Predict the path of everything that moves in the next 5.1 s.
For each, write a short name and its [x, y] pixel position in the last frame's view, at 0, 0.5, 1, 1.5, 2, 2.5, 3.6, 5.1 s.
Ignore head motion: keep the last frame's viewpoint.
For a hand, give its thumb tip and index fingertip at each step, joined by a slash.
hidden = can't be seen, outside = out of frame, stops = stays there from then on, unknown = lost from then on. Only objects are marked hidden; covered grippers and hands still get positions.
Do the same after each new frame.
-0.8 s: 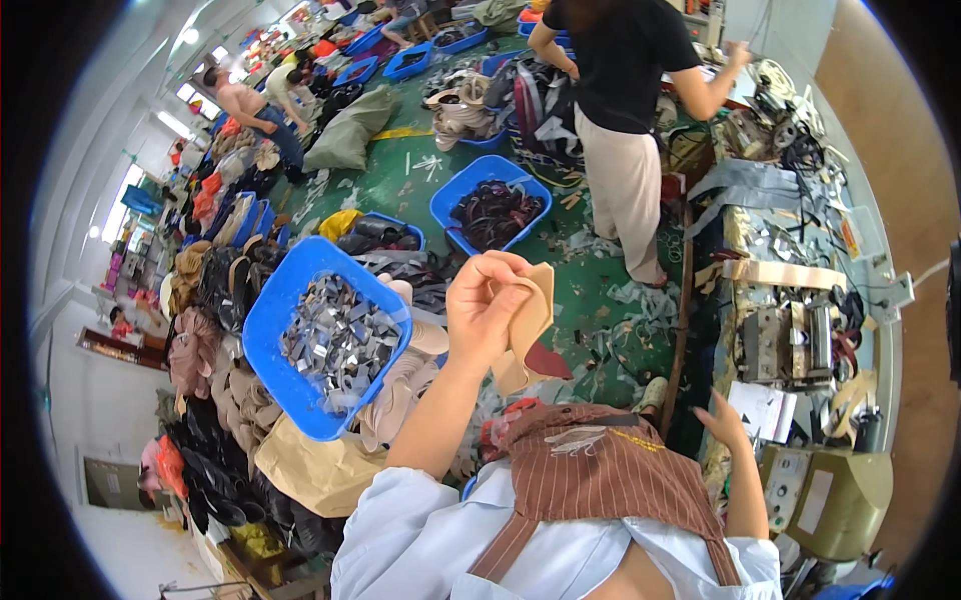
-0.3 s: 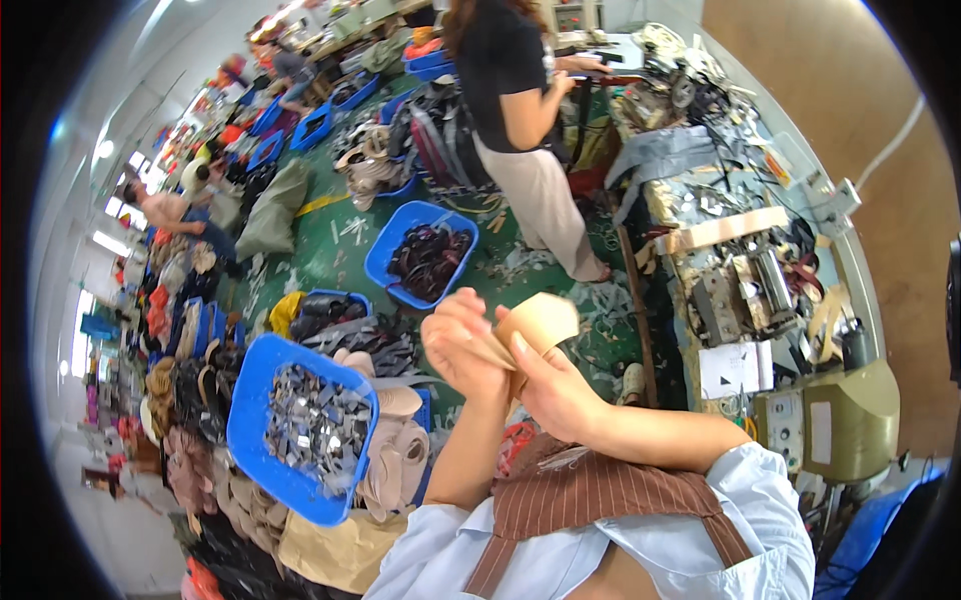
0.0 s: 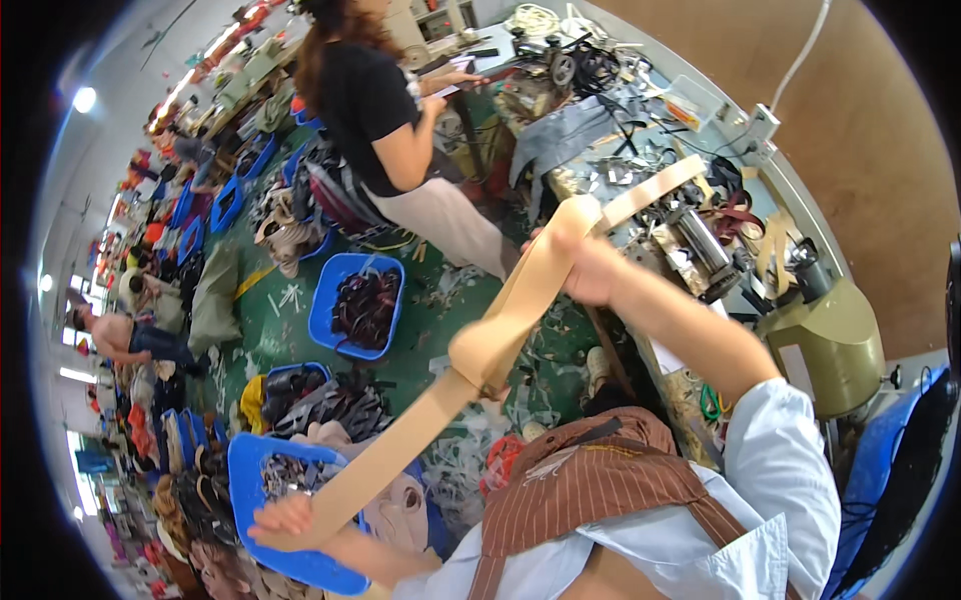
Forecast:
beige fabric strap: [526, 292] [619, 227] [660, 218] [679, 198] stops
beige fabric strap: [383, 457] [416, 486] [315, 556] [521, 338] [658, 292] [669, 265] [666, 246] [660, 260]
small gray translucent tape strip: hidden hidden hidden hidden [667, 334] [708, 257] [683, 212] [693, 239]
left hand: [253, 528]/[281, 531] [242, 595]/[244, 576] [191, 551]/[188, 539] [512, 310]/[512, 308] [662, 277]/[649, 280] [671, 250]/[656, 258] [670, 230]/[666, 220] [671, 257]/[647, 266]
right hand: [553, 229]/[530, 237] [691, 150]/[680, 147] [729, 161]/[716, 155] [668, 269]/[654, 272] [669, 341]/[664, 339] [702, 271]/[705, 264] [682, 232]/[693, 200] [717, 212]/[715, 227]

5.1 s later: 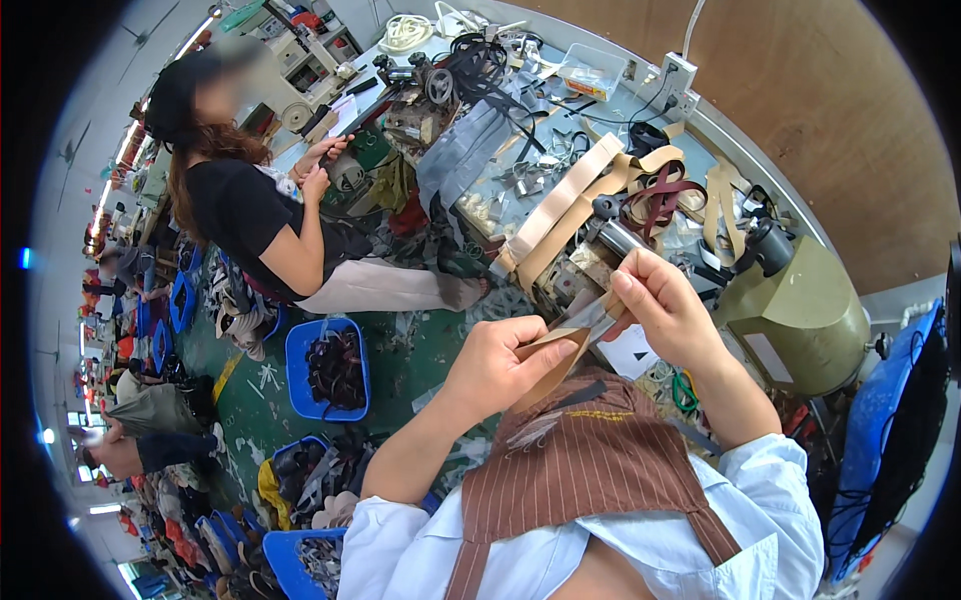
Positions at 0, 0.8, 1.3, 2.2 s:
beige fabric strap: [553, 360] [548, 326] [574, 311] [591, 293]
small gray translucent tape strip: [590, 318] [581, 282] [592, 291] [595, 290]
left hand: [567, 348]/[545, 359] [569, 322]/[546, 311] [568, 329]/[562, 318] [589, 309]/[582, 308]
right hand: [615, 279]/[618, 294] [606, 280]/[613, 279] [615, 276]/[618, 281] [513, 396]/[498, 392]

